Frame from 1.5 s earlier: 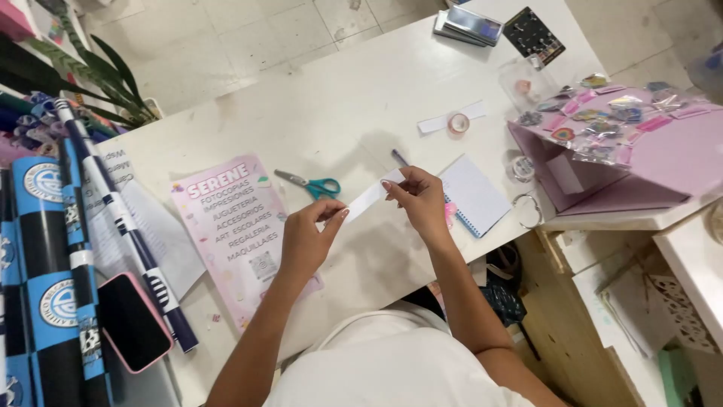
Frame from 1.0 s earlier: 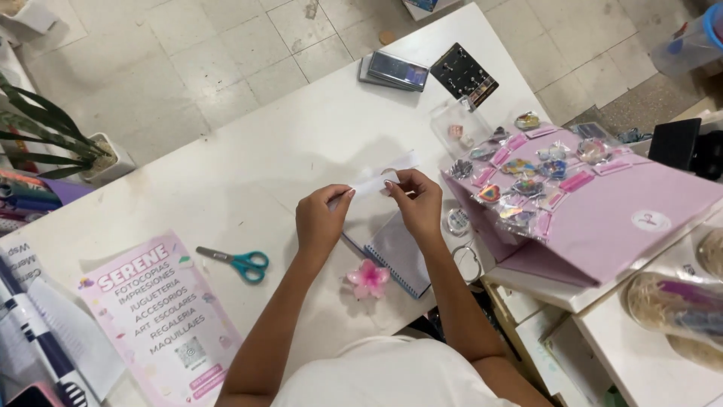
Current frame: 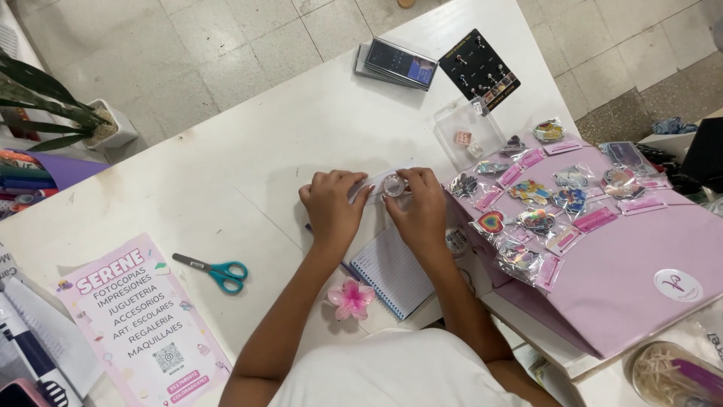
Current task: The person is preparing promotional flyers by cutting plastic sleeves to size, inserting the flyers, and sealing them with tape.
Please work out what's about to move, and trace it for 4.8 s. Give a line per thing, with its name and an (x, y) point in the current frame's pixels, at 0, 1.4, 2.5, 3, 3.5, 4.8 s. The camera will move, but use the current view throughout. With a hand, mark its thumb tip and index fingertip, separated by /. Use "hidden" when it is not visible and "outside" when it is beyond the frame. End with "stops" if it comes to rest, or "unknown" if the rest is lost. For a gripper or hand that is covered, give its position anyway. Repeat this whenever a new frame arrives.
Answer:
white paper strip: (378, 182) (364, 188) (364, 188) (364, 188) (364, 188) hidden
small tape roll: (393, 185) (378, 181) (378, 181) (378, 181) (378, 181) hidden
left hand: (367, 186)/(363, 177) (315, 250)/(308, 231) (173, 377)/(155, 355) outside/(289, 386) outside outside
right hand: (389, 196)/(398, 174) (343, 233)/(337, 211) (188, 368)/(166, 339) outside/(304, 389) outside outside

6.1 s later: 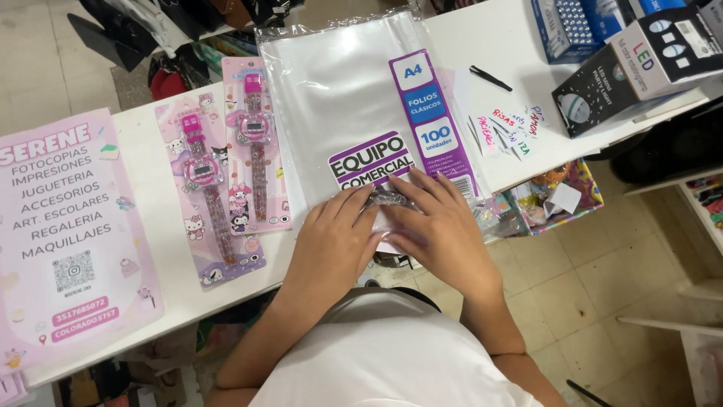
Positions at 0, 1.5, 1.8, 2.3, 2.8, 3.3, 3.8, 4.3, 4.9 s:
clear plastic sleeve: hidden (416, 249) (404, 278) (343, 313) outside outside outside outside outside
left hand: (381, 231)/(376, 208) (408, 233)/(422, 229) (383, 271)/(397, 270) (316, 318)/(337, 319) outside outside outside outside outside
right hand: (388, 237)/(385, 211) (431, 232)/(423, 235) (426, 256)/(432, 252) (363, 293)/(351, 283) outside outside outside outside outside

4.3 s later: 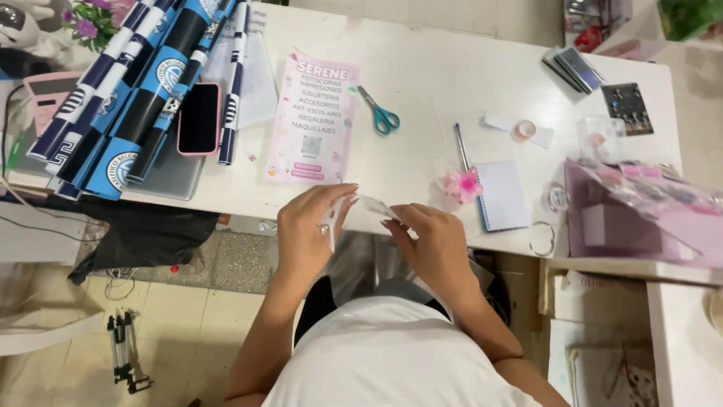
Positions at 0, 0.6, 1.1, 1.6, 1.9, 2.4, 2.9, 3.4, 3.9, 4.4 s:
clear plastic sleeve: (367, 232) (325, 125) (299, 92) (299, 93) (297, 102) (296, 121) (281, 119) (285, 110) (293, 100) (287, 86)
left hand: (348, 196)/(357, 187) (284, 92)/(271, 70) (307, 127)/(310, 119) (304, 171)/(312, 126) (297, 182)/(307, 131) (267, 144)/(266, 109) (273, 150)/(271, 125) (279, 173)/(277, 132) (281, 171)/(295, 141) (284, 138)/(288, 132)
right hand: (392, 224)/(390, 216) (364, 116)/(355, 125) (350, 107)/(365, 103) (339, 114)/(335, 101) (339, 108)/(340, 88) (296, 121)/(311, 98) (275, 124)/(286, 84) (268, 110)/(286, 82) (298, 102)/(316, 79) (275, 129)/(280, 107)

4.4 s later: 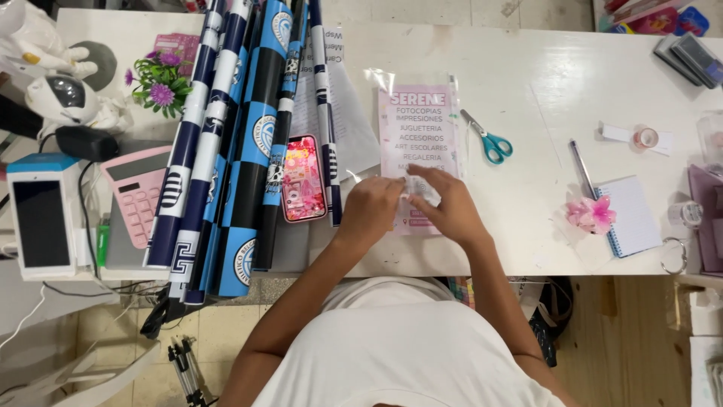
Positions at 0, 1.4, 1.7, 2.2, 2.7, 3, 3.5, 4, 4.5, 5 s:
clear plastic sleeve: (404, 141) (408, 135) (409, 133) (408, 132) (415, 130) (418, 132) (427, 136) (427, 144) stops
left hand: (398, 194)/(402, 187) (416, 185)/(415, 177) (411, 176)/(418, 169) (417, 178)/(409, 169) (411, 172)/(387, 155) (415, 177)/(396, 165) (409, 171)/(410, 171) (412, 174)/(416, 171) (417, 179)/(398, 166) (402, 165)/(396, 155)
right hand: (408, 198)/(406, 169) (432, 183)/(435, 187) (436, 179)/(434, 184) (430, 182)/(439, 188) (440, 174)/(436, 169) (432, 177)/(435, 182) (428, 181)/(424, 182) (426, 181)/(433, 184) (424, 188)/(429, 192) (440, 178)/(435, 178)

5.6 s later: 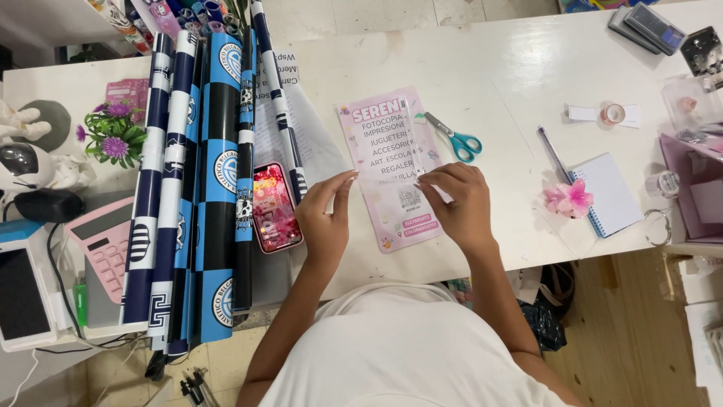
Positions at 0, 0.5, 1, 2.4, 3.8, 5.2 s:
clear plastic sleeve: (373, 158) (396, 175) (396, 177) (426, 173) (441, 152) (457, 150)
left hand: (348, 180)/(355, 171) (372, 188)/(381, 169) (386, 199)/(385, 193) (466, 196)/(472, 194) (456, 198)/(457, 177) (439, 182)/(436, 174)
right hand: (422, 183)/(419, 182) (420, 185)/(427, 186) (412, 187)/(410, 186) (458, 182)/(450, 188) (457, 179)/(474, 188) (458, 192)/(469, 197)

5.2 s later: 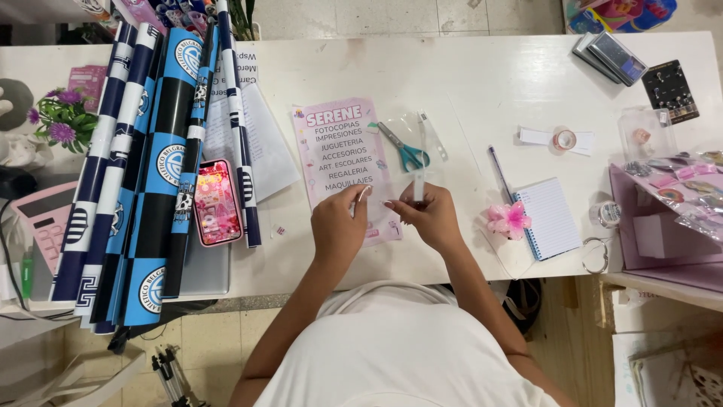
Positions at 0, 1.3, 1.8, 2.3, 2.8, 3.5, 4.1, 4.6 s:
pink Serene flyer: (346, 170) (346, 170) (346, 170) (346, 170) (346, 170) (346, 170) (334, 176) (357, 188)
clear plastic sleeve: (390, 164) (367, 138) (363, 137) (360, 146) (359, 141) (342, 131) (322, 118) (303, 81)
left hand: (366, 194)/(367, 186) (367, 193)/(366, 176) (377, 195)/(381, 177) (392, 208)/(400, 188) (372, 197)/(377, 177) (300, 171)/(299, 151) (339, 181)/(348, 161) (324, 143)/(332, 125)
right hand: (390, 205)/(400, 210) (377, 203)/(373, 206) (369, 208)/(367, 182) (362, 194)/(337, 170) (348, 207)/(340, 170) (380, 186)/(390, 166) (364, 196)/(382, 162) (382, 195)/(388, 177)

